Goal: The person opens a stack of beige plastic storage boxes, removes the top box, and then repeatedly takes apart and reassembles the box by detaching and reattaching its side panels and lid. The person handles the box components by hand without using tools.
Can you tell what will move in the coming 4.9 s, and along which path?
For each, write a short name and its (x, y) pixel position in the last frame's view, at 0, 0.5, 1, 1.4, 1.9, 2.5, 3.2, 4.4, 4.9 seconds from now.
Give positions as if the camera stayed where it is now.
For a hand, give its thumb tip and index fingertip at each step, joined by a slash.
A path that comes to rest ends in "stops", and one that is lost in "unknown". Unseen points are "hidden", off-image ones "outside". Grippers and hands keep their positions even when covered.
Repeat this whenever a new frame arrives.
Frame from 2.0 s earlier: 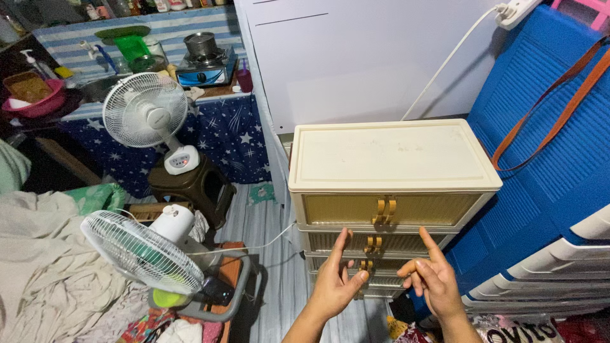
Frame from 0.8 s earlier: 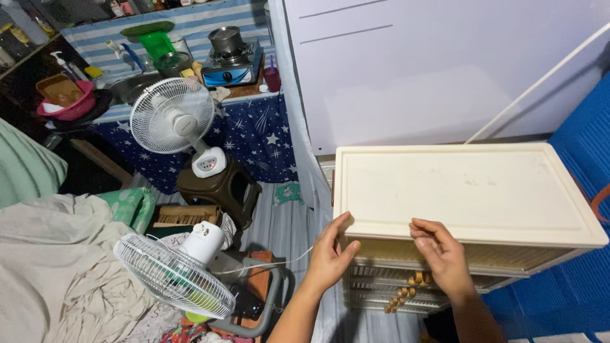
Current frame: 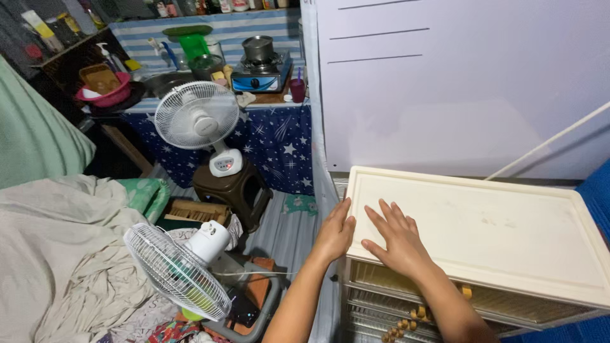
beige plastic box lid: (475, 233) (475, 233) (475, 233) (475, 233) (475, 233) (475, 233) (475, 232) (407, 222) (363, 209)
left hand: (352, 217)/(348, 199) (342, 204)/(344, 198) (381, 233)/(369, 205) (469, 298)/(459, 243) (487, 297)/(476, 245) (506, 302)/(493, 255) (511, 293)/(497, 255) (382, 261)/(400, 241) (338, 264)/(356, 232)
right hand: (363, 243)/(368, 209) (361, 243)/(369, 207) (407, 248)/(418, 218) (535, 257)/(561, 238) (595, 248)/outside outside/(604, 232) (605, 254)/outside (526, 244)/(520, 199) (439, 252)/(442, 218)

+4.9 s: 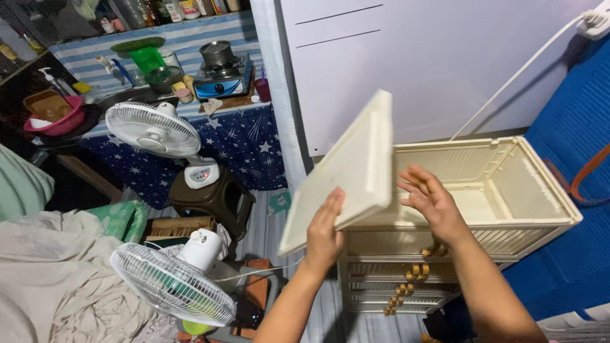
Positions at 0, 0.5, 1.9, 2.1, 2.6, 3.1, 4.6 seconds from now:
beige plastic box lid: (343, 171) (309, 202) (332, 202) (335, 201) (334, 203) (330, 205) (335, 228)
beige plastic storage box: (453, 200) (453, 200) (453, 200) (440, 201) (436, 201) (436, 202) (443, 201)
left hand: (329, 226)/(341, 191) (312, 221)/(311, 213) (352, 232)/(348, 215) (351, 231)/(345, 224) (349, 233)/(344, 225) (350, 230)/(343, 224) (381, 272)/(377, 274)
right hand: (412, 193)/(410, 167) (388, 221)/(390, 199) (495, 205)/(505, 193) (519, 201)/(530, 189) (523, 200)/(530, 185) (542, 197)/(533, 190) (372, 204)/(381, 187)

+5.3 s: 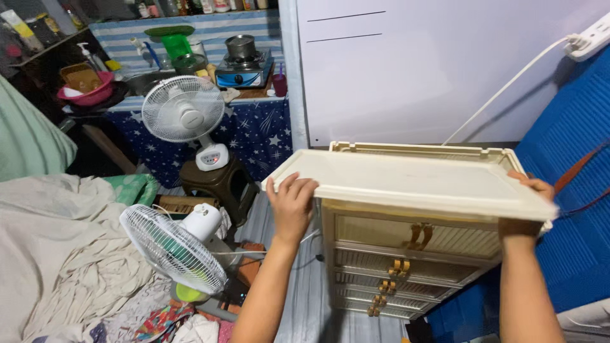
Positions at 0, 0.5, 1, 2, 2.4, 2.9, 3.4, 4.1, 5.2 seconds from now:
beige plastic box lid: (410, 183) (403, 188) (421, 156) (404, 139) (403, 126) stops
left hand: (310, 192)/(315, 182) (381, 179)/(385, 170) (359, 168)/(337, 137) (354, 181)/(335, 154) (325, 180)/(323, 173) (328, 175)/(330, 174) (320, 187)/(327, 188) (322, 204)/(327, 200) (321, 203)/(316, 186)
right hand: (521, 182)/(525, 183) (484, 212)/(509, 189) (483, 177)/(481, 174) (433, 170)/(454, 150) (354, 180)/(353, 169) (342, 184)/(342, 178) (325, 191)/(331, 184) (311, 235)/(319, 207) (310, 234)/(316, 209)

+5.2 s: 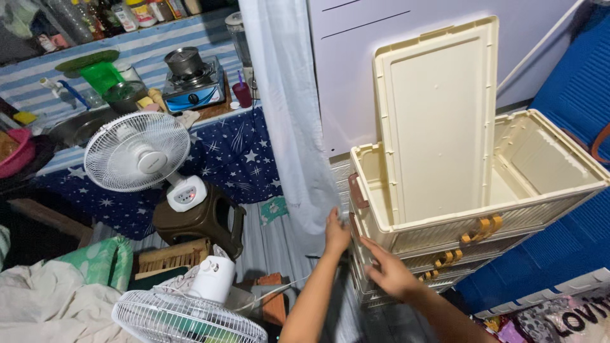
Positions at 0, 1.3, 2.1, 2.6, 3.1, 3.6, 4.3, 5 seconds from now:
beige plastic storage box: (472, 189) (472, 189) (433, 191) (448, 191) (417, 193) (408, 194) (417, 196) (421, 209)
stack of beige storage boxes: (434, 270) (434, 270) (421, 274) (432, 279) (417, 280) (427, 280) (428, 284) (428, 305)
left hand: (347, 223)/(335, 204) (522, 202)/(527, 184) (484, 215)/(488, 206) (488, 216)/(489, 209) (477, 218)/(483, 208) (473, 218)/(473, 212) (473, 222)/(477, 215) (483, 251)/(459, 243)
right hand: (366, 269)/(362, 237) (542, 169)/(555, 146) (537, 156)/(524, 157) (534, 160)/(527, 152) (502, 196)/(495, 190) (491, 202)/(484, 195) (518, 205)/(495, 203) (539, 238)/(512, 234)

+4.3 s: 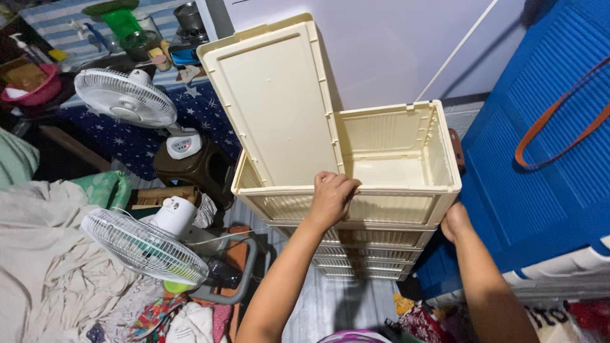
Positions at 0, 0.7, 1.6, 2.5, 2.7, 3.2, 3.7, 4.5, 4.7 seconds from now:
beige plastic storage box: (348, 167) (339, 181) (320, 195) (319, 194) (319, 195) (322, 195) (340, 203) (374, 207) (377, 206)
stack of beige storage boxes: (353, 251) (335, 269) (332, 280) (337, 283) (338, 284) (339, 284) (338, 285) (348, 307) (348, 307)
left hand: (355, 190)/(358, 184) (349, 215)/(332, 205) (404, 250)/(391, 236) (382, 260)/(362, 246) (382, 262)/(361, 248) (381, 264)/(360, 249) (398, 261)/(387, 247) (311, 203)/(298, 186) (314, 205)/(303, 189)
right hand: (448, 190)/(432, 185) (444, 221)/(432, 216) (442, 236)/(437, 233) (414, 243)/(415, 246) (412, 245)/(414, 247) (420, 247)/(425, 237) (444, 229)/(449, 212) (478, 246)/(482, 219) (489, 255)/(486, 225)

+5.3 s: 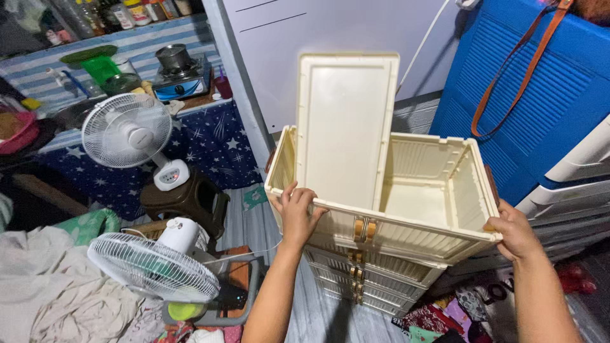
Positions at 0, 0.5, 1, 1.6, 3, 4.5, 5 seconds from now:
beige plastic storage box: (383, 195) (392, 209) (411, 223) (440, 239) (495, 331) outside outside
left hand: (326, 210)/(315, 198) (328, 225)/(308, 210) (298, 234)/(287, 215) (307, 253)/(303, 225) (333, 329)/(332, 289) outside/(264, 334) outside
right hand: (487, 222)/(478, 200) (496, 229)/(484, 206) (523, 241)/(512, 213) (569, 293)/(565, 262) outside outside outside

